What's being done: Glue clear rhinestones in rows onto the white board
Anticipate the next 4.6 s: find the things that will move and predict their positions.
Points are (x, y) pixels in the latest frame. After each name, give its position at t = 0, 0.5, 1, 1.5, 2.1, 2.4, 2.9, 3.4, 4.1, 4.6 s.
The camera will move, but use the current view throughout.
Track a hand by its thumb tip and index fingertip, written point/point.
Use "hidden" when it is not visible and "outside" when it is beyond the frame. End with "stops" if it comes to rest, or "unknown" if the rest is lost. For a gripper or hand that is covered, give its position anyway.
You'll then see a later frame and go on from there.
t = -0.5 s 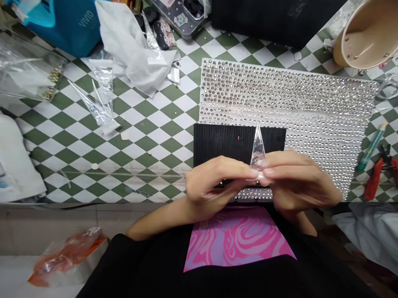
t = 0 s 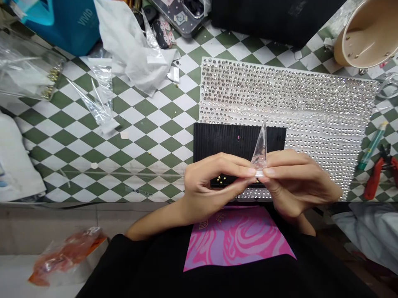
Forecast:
small clear triangular plastic bag: (261, 152) (258, 151) (255, 144) (259, 149) (260, 145) (261, 148) (257, 149) (264, 145) (260, 101) (246, 110)
left hand: (250, 182)/(256, 179) (250, 176)/(249, 177) (251, 164)/(233, 162) (258, 171)/(245, 165) (256, 165)/(257, 158) (255, 165)/(257, 159) (256, 162)/(253, 157) (266, 158)/(260, 155) (234, 155)/(249, 156) (230, 159)/(245, 158)
right hand: (260, 176)/(267, 177) (257, 173)/(280, 165) (250, 167)/(265, 165) (259, 170)/(260, 173) (260, 165)/(261, 165) (256, 167)/(260, 163) (252, 156)/(261, 143) (259, 154)/(264, 147) (260, 106)/(258, 100) (243, 111)/(243, 110)

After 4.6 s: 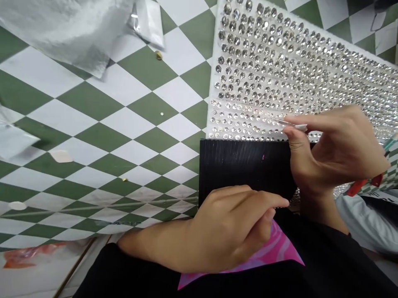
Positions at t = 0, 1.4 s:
small clear triangular plastic bag: (288, 123) (280, 127)

